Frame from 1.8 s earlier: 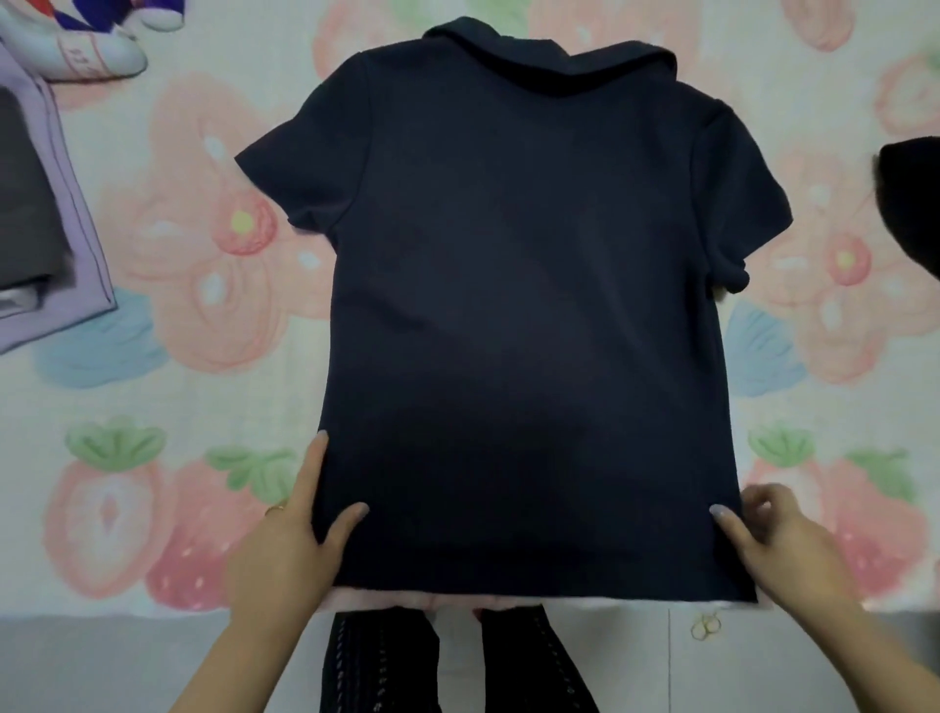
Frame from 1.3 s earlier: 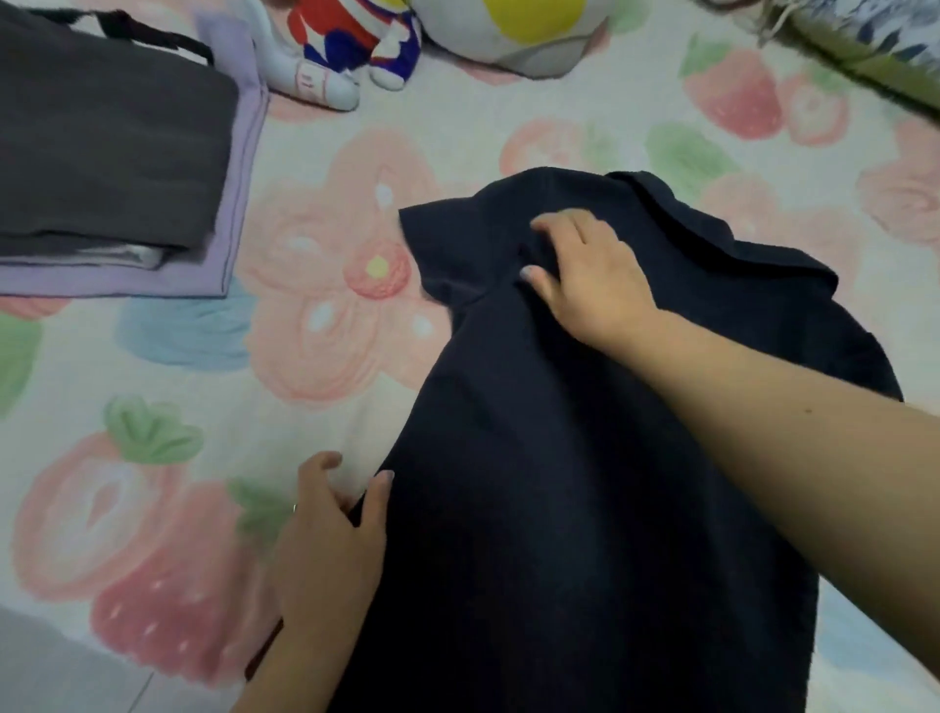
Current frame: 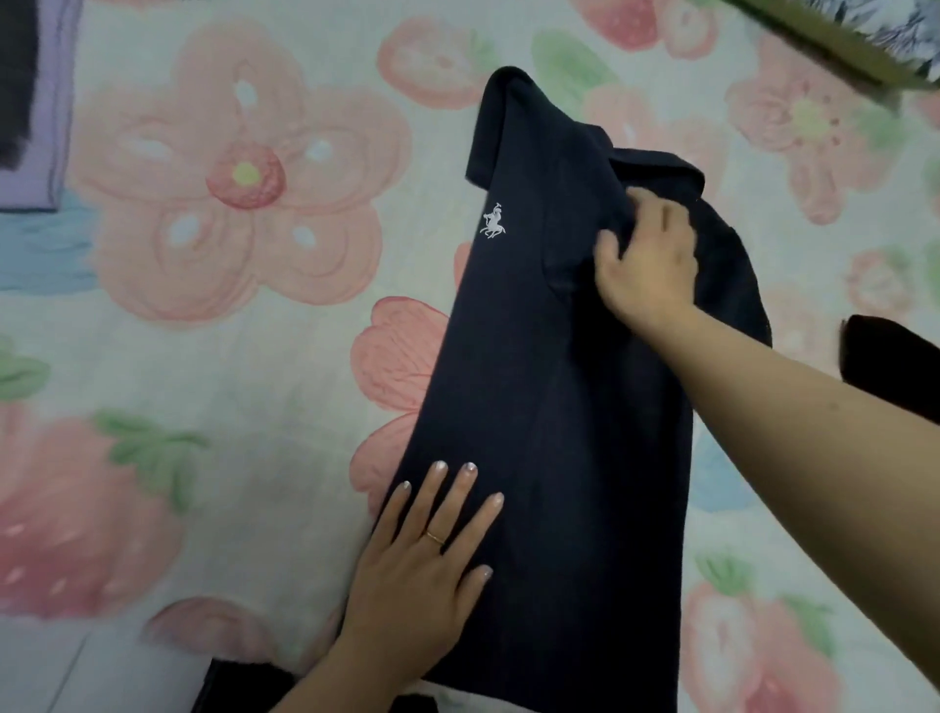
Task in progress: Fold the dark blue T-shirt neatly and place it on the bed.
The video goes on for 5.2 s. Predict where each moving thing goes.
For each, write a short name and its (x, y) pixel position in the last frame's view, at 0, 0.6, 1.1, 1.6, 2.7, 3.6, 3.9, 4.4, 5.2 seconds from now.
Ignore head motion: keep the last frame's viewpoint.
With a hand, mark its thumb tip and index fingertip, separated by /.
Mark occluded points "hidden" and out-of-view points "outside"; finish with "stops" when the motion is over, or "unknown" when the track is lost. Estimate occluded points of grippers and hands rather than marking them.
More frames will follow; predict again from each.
dark blue collared T-shirt: (558, 412) (573, 408) (589, 387) (559, 384) (524, 400) (570, 258) (520, 406) (566, 382) (495, 419)
left hand: (482, 573)/(489, 505) (634, 374)/(625, 337) (723, 366)/(703, 321) (585, 194)/(555, 199) (418, 572)/(418, 451) (523, 258)/(505, 261) (432, 434)/(411, 383) (555, 416)/(566, 387) (395, 449)/(388, 471)
right hand: (608, 231)/(632, 187) (630, 542)/(689, 526) (616, 592)/(642, 584) (559, 637)/(540, 565) (530, 632)/(533, 623) (609, 292)/(603, 300) (565, 479)/(571, 463) (543, 469)/(547, 427) (596, 515)/(573, 523)

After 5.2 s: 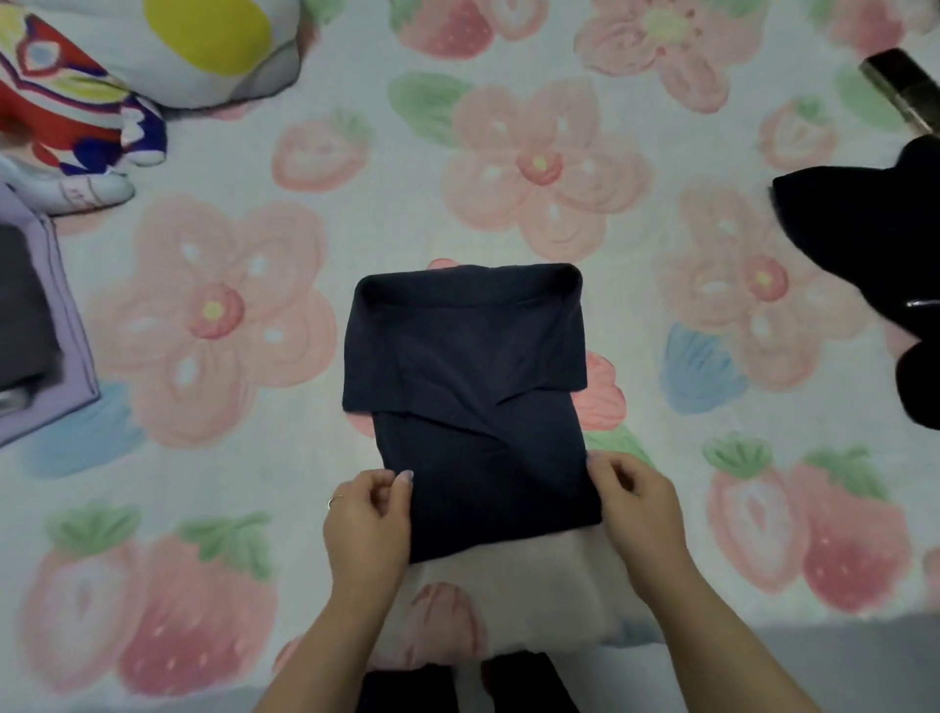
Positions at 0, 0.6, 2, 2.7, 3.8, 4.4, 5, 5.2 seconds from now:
dark blue collared T-shirt: (473, 412) (473, 421) (483, 446) (492, 456) (484, 443) (484, 458) (74, 342) (98, 350)
left hand: (404, 468)/(403, 487) (394, 475)/(401, 499) (370, 484)/(388, 511) (390, 592)/(396, 585) (414, 412)/(400, 390) (372, 446)/(350, 420) outside outside
right hand: (589, 454)/(572, 468) (569, 439)/(580, 437) (599, 443)/(595, 443) (612, 551)/(607, 546) (504, 406)/(533, 357) (481, 414)/(485, 389) outside outside

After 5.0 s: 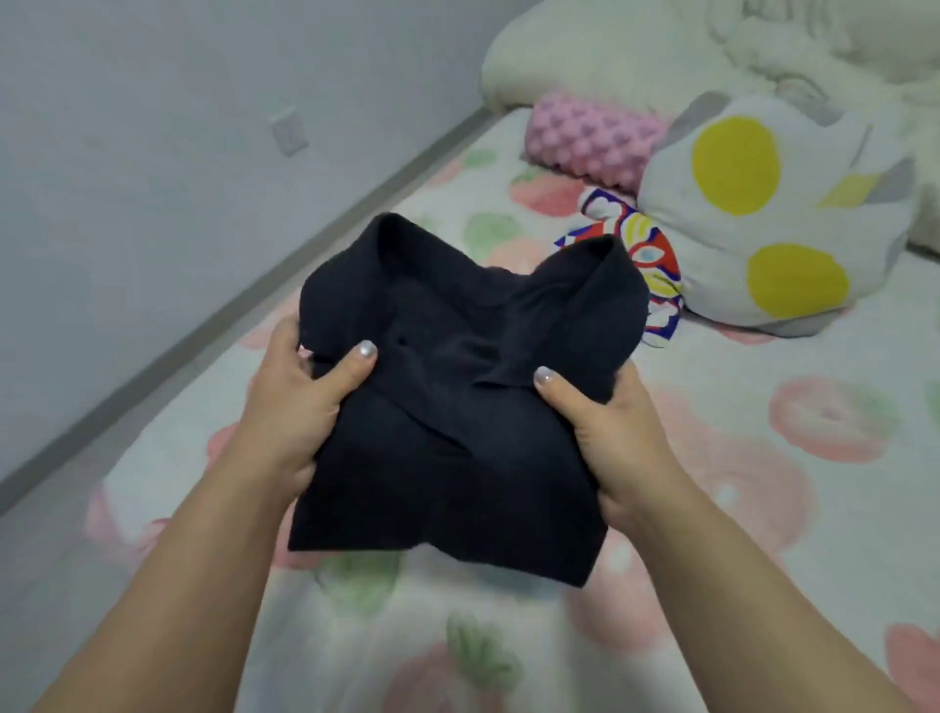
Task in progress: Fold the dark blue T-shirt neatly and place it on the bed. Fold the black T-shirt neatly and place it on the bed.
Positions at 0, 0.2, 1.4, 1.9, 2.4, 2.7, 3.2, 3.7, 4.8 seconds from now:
left hand: (377, 344)/(344, 303) (370, 368)/(318, 322) outside unknown
right hand: (532, 372)/(556, 335) (509, 378)/(575, 344) unknown

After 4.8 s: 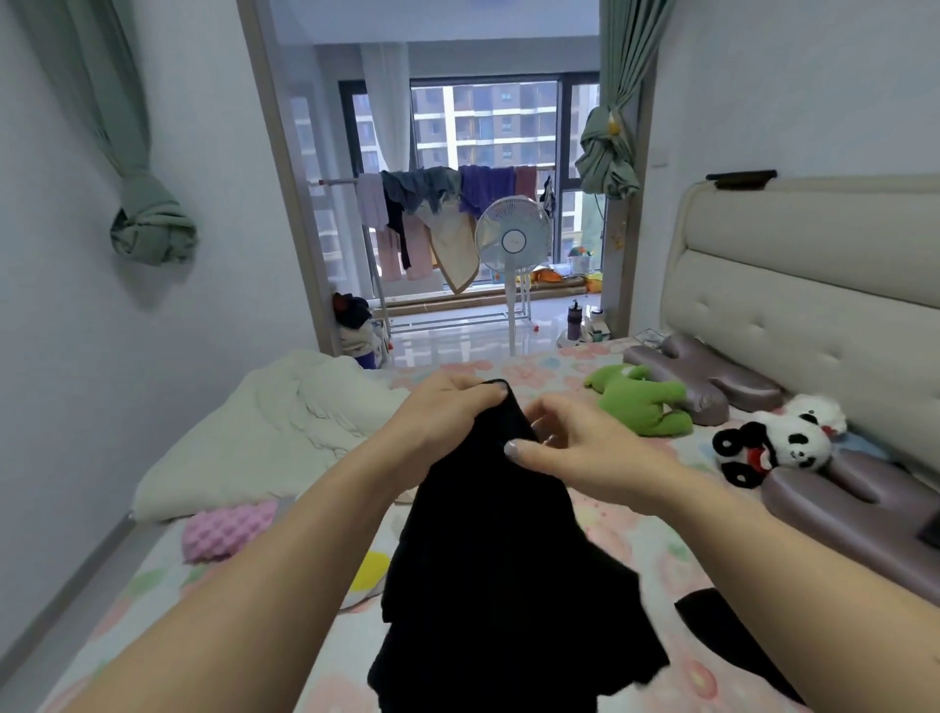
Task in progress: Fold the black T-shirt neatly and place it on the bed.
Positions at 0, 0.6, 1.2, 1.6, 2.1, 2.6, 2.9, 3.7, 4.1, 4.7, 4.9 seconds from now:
black T-shirt: (507, 573) (450, 568) (535, 504) (586, 529) (575, 589) (532, 647) (544, 621) (741, 574) (671, 565) (510, 549) (501, 504)
left hand: (500, 386)/(507, 409) (450, 349)/(451, 371) (392, 462)/(387, 450) (362, 481)/(382, 472) (331, 536)/(358, 533) (391, 554)/(388, 545) (342, 545)/(359, 541) (712, 546)/(708, 534) (515, 556)/(518, 550) (359, 448)/(371, 444) (344, 439)/(359, 432)
right hand: (504, 438)/(515, 443) (475, 499)/(489, 507) (560, 326)/(562, 316) (683, 315)/(662, 329) (706, 395)/(735, 423) (711, 485)/(721, 497) (663, 496)/(690, 508) (693, 458)/(689, 451) (717, 407)/(718, 400) (672, 425)/(673, 424) (672, 414)/(669, 406)

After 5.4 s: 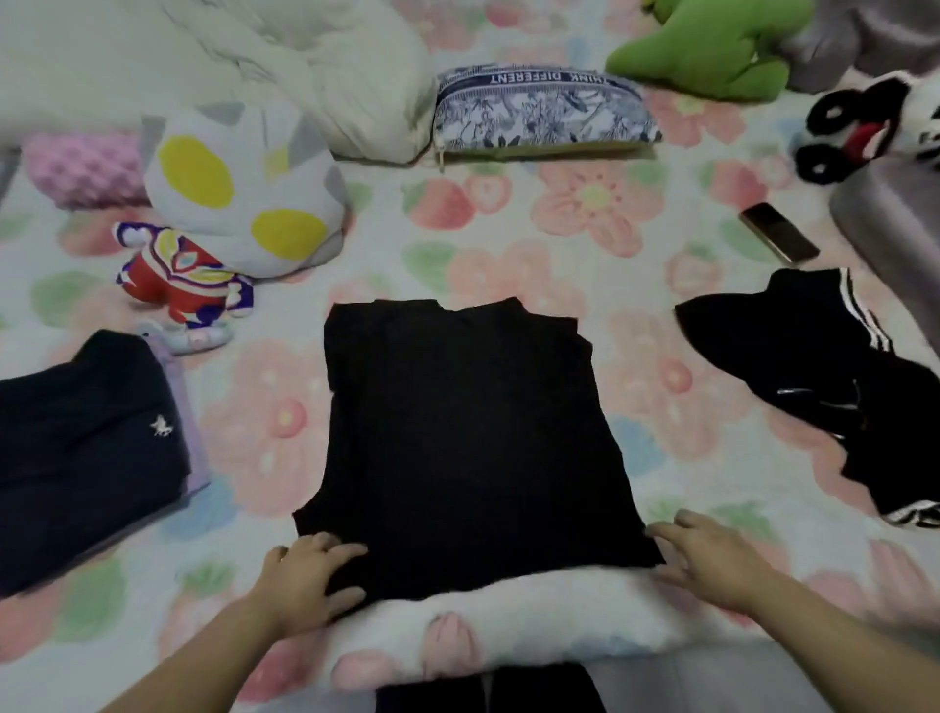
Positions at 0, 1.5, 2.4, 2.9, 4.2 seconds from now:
black T-shirt: (463, 448) (473, 429) (468, 439) (468, 438) (471, 408)
left hand: (364, 575)/(371, 531) (389, 321)/(376, 289) (310, 535)/(293, 550) (317, 556)/(317, 542) (375, 312)/(364, 282)
right hand: (639, 556)/(631, 516) (568, 304)/(598, 279) (643, 514)/(661, 536) (633, 533)/(637, 532) (562, 312)/(562, 277)

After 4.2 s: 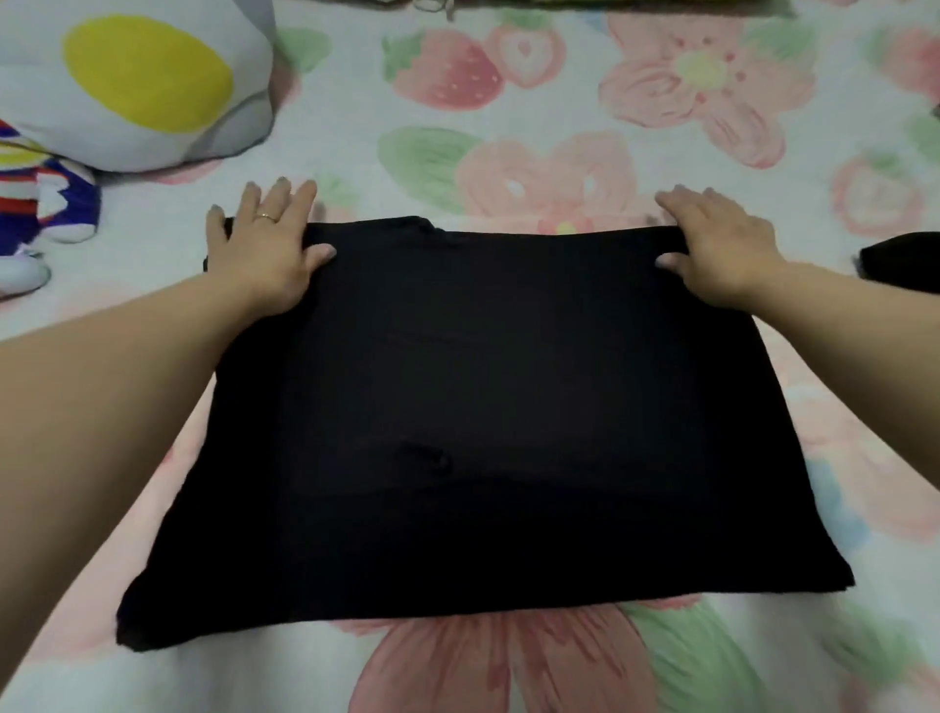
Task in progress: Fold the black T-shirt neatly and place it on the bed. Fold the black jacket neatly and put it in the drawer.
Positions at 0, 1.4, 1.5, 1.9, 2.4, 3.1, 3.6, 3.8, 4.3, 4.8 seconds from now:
black T-shirt: (492, 419) (443, 461) (391, 476) (343, 478) (344, 470) outside outside outside hidden hidden
black jacket with white stripes: (906, 262) (906, 262) (906, 262) (906, 262) (906, 262) (906, 262) (906, 262) (906, 262) (906, 262) outside
left hand: (325, 243)/(308, 189) (581, 422)/(557, 374) (533, 378)/(541, 356) (256, 454)/(228, 359) (261, 457)/(175, 448) unknown
right hand: (655, 255)/(659, 194) (704, 399)/(721, 374) (592, 396)/(613, 347) (467, 447)/(502, 385) (445, 439)/(491, 436) outside (96, 477)/(158, 393) (554, 454)/(596, 401) outside outside

